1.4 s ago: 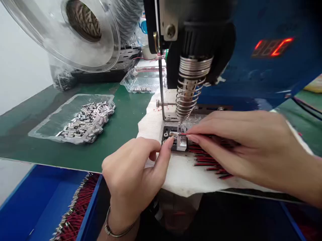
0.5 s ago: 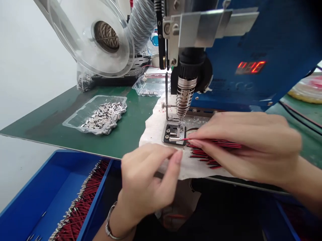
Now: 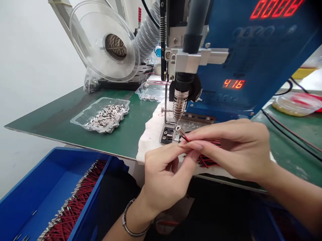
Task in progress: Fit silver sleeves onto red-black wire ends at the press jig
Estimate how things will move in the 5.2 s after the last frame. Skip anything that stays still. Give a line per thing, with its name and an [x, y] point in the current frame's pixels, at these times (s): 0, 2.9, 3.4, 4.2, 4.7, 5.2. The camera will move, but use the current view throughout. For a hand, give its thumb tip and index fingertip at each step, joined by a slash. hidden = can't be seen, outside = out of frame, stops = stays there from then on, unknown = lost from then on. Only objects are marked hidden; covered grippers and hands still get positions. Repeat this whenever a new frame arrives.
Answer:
red-black wire: hidden hidden hidden [192, 126] [189, 128] [185, 127]
left hand: [198, 151]/[202, 154] [88, 201]/[80, 216] [89, 200]/[86, 217] [112, 114]/[109, 111] [113, 111]/[110, 116] [157, 117]/[160, 119]
right hand: [188, 141]/[184, 149] [203, 139]/[208, 145] [196, 138]/[197, 142] [197, 126]/[196, 128] [196, 128]/[194, 131] [189, 127]/[189, 131]

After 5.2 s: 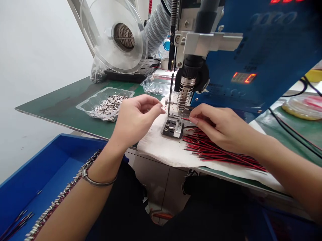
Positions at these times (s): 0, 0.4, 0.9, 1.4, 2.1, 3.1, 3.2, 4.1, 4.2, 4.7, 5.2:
red-black wire: [187, 119] [183, 121] [182, 120] [180, 119] [180, 118] [180, 118] stops
silver sleeve: [163, 108] [169, 116] [172, 116] [172, 116] [176, 116] stops
left hand: [160, 107]/[163, 109] [169, 113]/[170, 114] [171, 114]/[170, 114] [170, 117]/[170, 117] [171, 116]/[176, 114] [171, 117]/[174, 116] stops
right hand: [192, 119]/[191, 124] [188, 121]/[186, 124] [186, 120]/[185, 125] [181, 120]/[186, 127] [173, 116]/[184, 127] [173, 118]/[182, 127] [172, 118]/[182, 127] [172, 116]/[182, 126] stops

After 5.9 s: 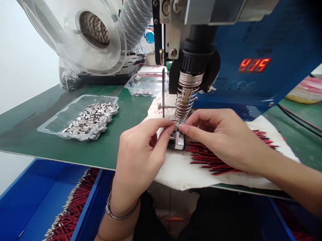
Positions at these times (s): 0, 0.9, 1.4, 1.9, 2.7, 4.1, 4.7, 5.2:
right hand: [171, 125]/[184, 139] [180, 124]/[182, 137] [182, 125]/[183, 136] [183, 125]/[185, 136] [184, 127]/[186, 137] [182, 124]/[185, 137] [180, 127]/[186, 138] [178, 125]/[185, 137]

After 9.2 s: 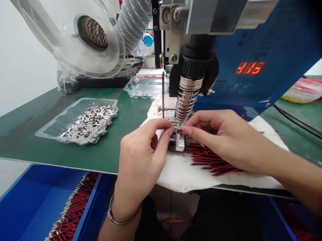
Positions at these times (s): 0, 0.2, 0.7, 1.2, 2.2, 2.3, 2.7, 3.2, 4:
right hand: [181, 129]/[186, 140] [180, 128]/[187, 139] [182, 128]/[186, 139] [177, 128]/[185, 138] [177, 129]/[185, 138] [177, 129]/[185, 138] [176, 130]/[186, 139] [177, 130]/[184, 138] [174, 134]/[184, 140]

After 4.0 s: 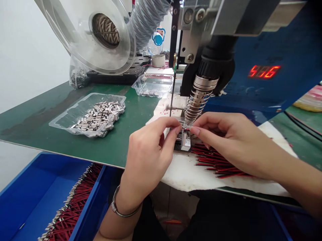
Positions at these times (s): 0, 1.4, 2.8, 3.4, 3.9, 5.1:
red-black wire: [189, 129] [199, 135] [198, 136] [204, 132] [203, 133] [196, 130]
silver sleeve: [183, 126] [191, 134] [191, 134] [188, 129] [188, 130] [184, 130]
left hand: [174, 129]/[180, 128] [181, 129]/[184, 136] [187, 133]/[188, 137] [180, 131]/[182, 136] [179, 132]/[183, 134] [179, 130]/[175, 134]
right hand: [182, 132]/[191, 139] [202, 134]/[200, 144] [201, 134]/[201, 149] [202, 132]/[202, 139] [202, 132]/[196, 138] [198, 131]/[189, 136]

